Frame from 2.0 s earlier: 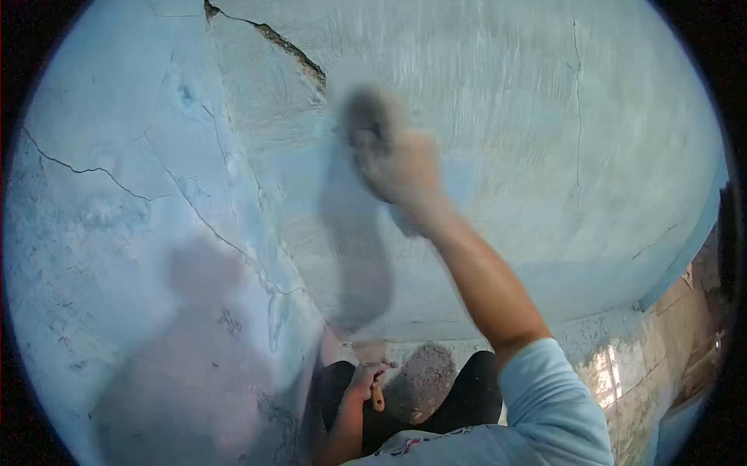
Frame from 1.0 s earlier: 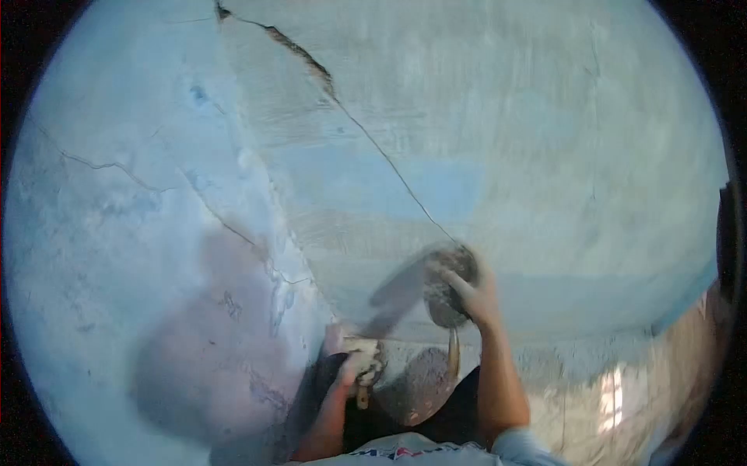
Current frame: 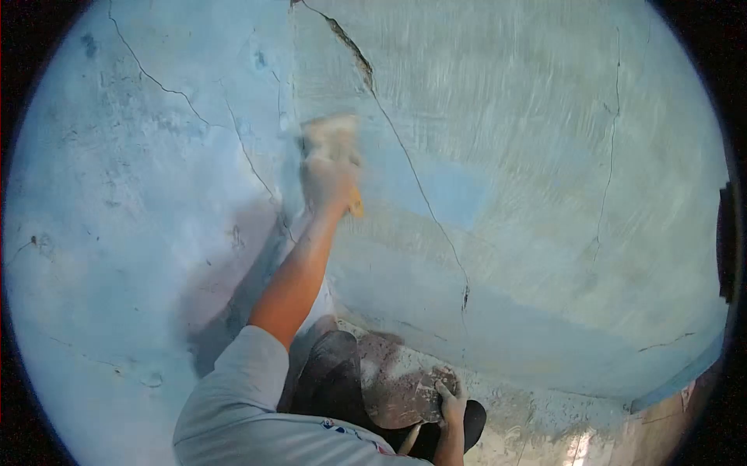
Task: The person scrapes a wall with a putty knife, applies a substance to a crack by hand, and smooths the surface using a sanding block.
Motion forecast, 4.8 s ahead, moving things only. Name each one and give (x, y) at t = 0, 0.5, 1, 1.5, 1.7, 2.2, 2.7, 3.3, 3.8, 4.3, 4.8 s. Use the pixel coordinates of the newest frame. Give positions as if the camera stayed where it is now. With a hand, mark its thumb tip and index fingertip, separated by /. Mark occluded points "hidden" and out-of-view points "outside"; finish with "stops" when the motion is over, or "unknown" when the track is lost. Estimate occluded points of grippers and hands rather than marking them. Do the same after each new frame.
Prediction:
dark oval trowel: (433, 394) (408, 396) (410, 305) (450, 269) (449, 265) (468, 230) (464, 244) (464, 207) (443, 264) (448, 233) (429, 216)
putty knife with yellow handle: (335, 143) (348, 213) hidden hidden hidden hidden hidden hidden hidden hidden hidden
left hand: (343, 130)/(354, 159) (355, 208)/(359, 224) (382, 303)/(399, 301) (441, 275)/(434, 252) (451, 273)/(436, 251) (477, 230)/(467, 215) (474, 246)/(461, 218) (469, 212)/(458, 195) (449, 256)/(442, 241) (448, 231)/(437, 214) (427, 218)/(414, 208)
right hand: (437, 384)/(446, 370) (408, 414)/(412, 403) (405, 343)/(426, 325) (421, 322)/(429, 311) (429, 314)/(429, 308) (445, 291)/(452, 279) (444, 294)/(443, 286) (445, 264)/(445, 260) (434, 306)/(428, 310) (437, 281)/(437, 278) (425, 275)/(429, 275)

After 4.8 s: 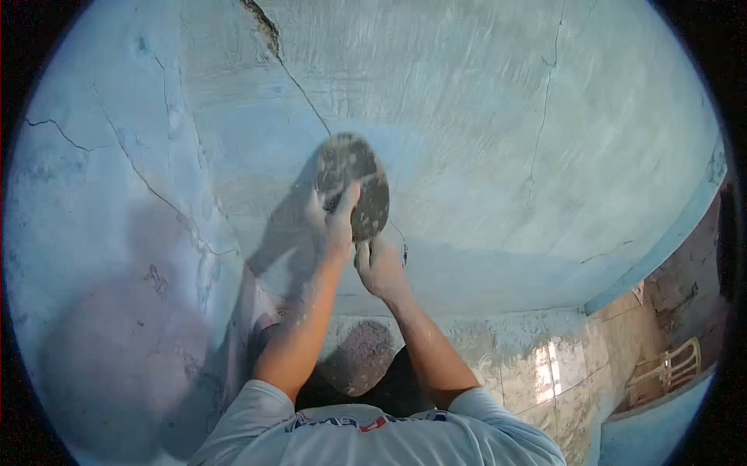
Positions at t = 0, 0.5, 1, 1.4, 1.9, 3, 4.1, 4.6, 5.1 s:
dark oval trowel: (353, 186) (360, 219) (345, 174) (357, 193) (376, 232) (372, 174) (344, 198) (361, 221) (306, 138)
left hand: (355, 191)/(335, 181) (359, 211)/(335, 194) (348, 169)/(333, 158) (359, 187)/(346, 178) (375, 222)/(360, 213) (380, 178)/(364, 167) (345, 194)/(337, 187) (356, 212)/(338, 203) (311, 129)/(303, 126)
right hand: (362, 247)/(364, 245) (363, 264)/(362, 264) (354, 232)/(357, 228) (370, 248)/(372, 244) (374, 268)/(372, 266) (362, 236)/(359, 251) (362, 253)/(366, 250) (370, 264)/(370, 259) (324, 196)/(323, 198)

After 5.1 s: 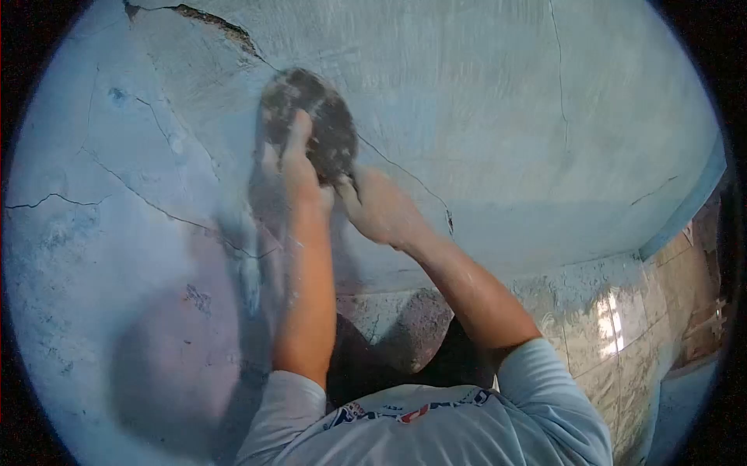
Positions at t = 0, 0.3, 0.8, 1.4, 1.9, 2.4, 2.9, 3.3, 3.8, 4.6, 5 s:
dark oval trowel: (309, 126) (368, 207) (344, 189) (332, 179) (372, 213) (302, 156) (307, 165) (316, 156) (335, 215) (333, 183) (344, 164)
left hand: (309, 115)/(304, 114) (365, 201)/(340, 189) (341, 183)/(331, 174) (331, 172)/(315, 164) (370, 205)/(351, 196) (302, 155)/(290, 155) (302, 157)/(295, 151) (304, 156)/(306, 146) (320, 199)/(323, 191) (319, 174)/(317, 170) (329, 159)/(327, 151)
right hand: (343, 180)/(345, 181) (376, 247)/(376, 244) (349, 244)/(349, 250) (346, 238)/(349, 247) (386, 254)/(389, 265) (326, 228)/(331, 236) (322, 219)/(331, 242) (328, 215)/(331, 236) (344, 247)/(340, 262) (345, 226)/(348, 256) (351, 218)/(348, 238)

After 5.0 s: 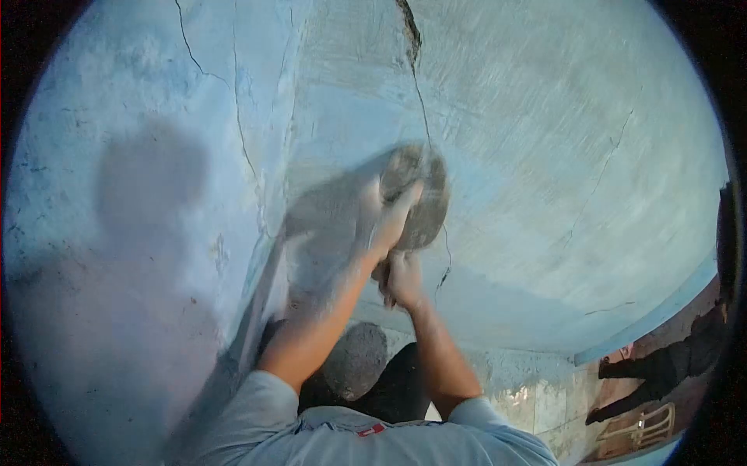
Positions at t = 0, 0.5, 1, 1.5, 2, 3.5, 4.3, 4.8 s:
dark oval trowel: (413, 197) (373, 194) (368, 232) (385, 170) (371, 216) (370, 162) (357, 136) (331, 190)
left hand: (416, 189)/(405, 179) (374, 184)/(363, 175) (374, 209)/(367, 200) (386, 158)/(378, 153) (375, 197)/(367, 188) (374, 151)/(363, 145) (359, 123)/(347, 125) (329, 175)/(314, 166)
right hand: (391, 244)/(375, 259) (354, 244)/(345, 261) (361, 259)/(347, 286) (366, 228)/(355, 249) (357, 252)/(347, 275) (354, 208)/(349, 236) (339, 194)/(336, 221) (324, 238)/(324, 253)

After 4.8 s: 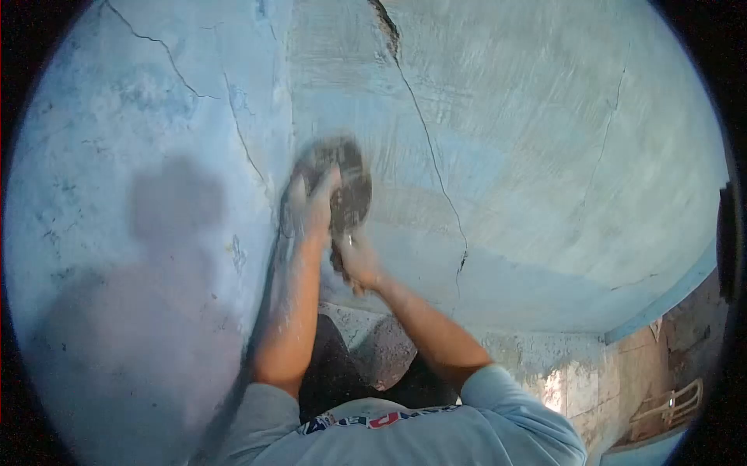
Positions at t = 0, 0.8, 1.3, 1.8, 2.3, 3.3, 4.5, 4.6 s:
dark oval trowel: (338, 185) (344, 188) (400, 191) (446, 154) (426, 141) (305, 94) (349, 148) (303, 134)
putty knife with yellow handle: hidden (367, 242) (381, 243) (359, 302) (338, 332) (345, 322) (327, 345) (333, 341)
left hand: (334, 170)/(320, 165) (332, 175)/(344, 174) (372, 215)/(377, 218) (346, 279)/(353, 278) (333, 310)/(341, 316) (338, 306)/(347, 314) (314, 325)/(326, 329) (322, 324)/(334, 329)
right hand: (337, 231)/(339, 246) (356, 240)/(361, 222) (408, 211)/(431, 200) (441, 149)/(460, 136) (418, 141)/(432, 96) (324, 112)/(320, 67) (354, 161)/(360, 117) (320, 159)/(314, 107)

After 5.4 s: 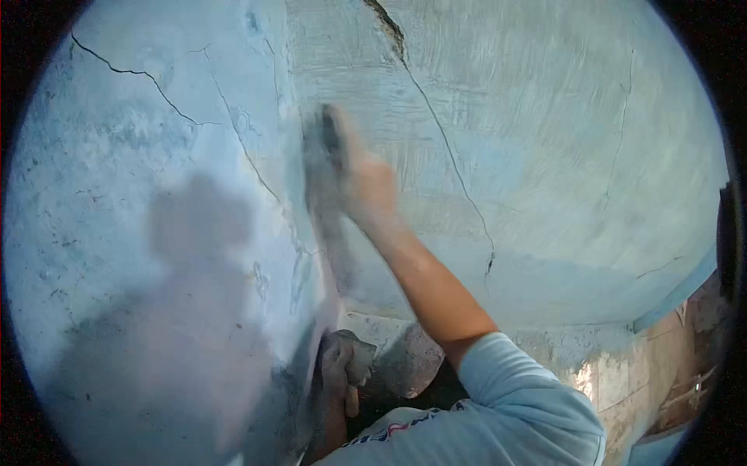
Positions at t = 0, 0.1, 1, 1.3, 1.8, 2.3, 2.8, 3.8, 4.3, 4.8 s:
dark oval trowel: (334, 146) (349, 145) (427, 139) (307, 118) (329, 138) (375, 166) (425, 176) (458, 193) (392, 182) (429, 202)
putty knife with yellow handle: (356, 363) (361, 362) (365, 373) (369, 364) (368, 364) (363, 374) (349, 382) (350, 385) (346, 391) (344, 393)
left hand: (347, 345)/(358, 352) (350, 338)/(361, 348) (353, 352)/(363, 362) (357, 351)/(368, 359) (358, 346)/(369, 353) (350, 358)/(362, 365) (337, 362)/(348, 372) (338, 363)/(350, 370) (336, 373)/(347, 378) (331, 374)/(343, 376)
right hand: (349, 167)/(353, 111) (354, 161)/(358, 114) (425, 147)/(452, 99) (334, 136)/(335, 84) (353, 162)/(355, 114) (383, 183)/(383, 135) (419, 179)/(447, 141) (443, 192)/(488, 163) (389, 195)/(405, 153) (423, 205)/(440, 171)

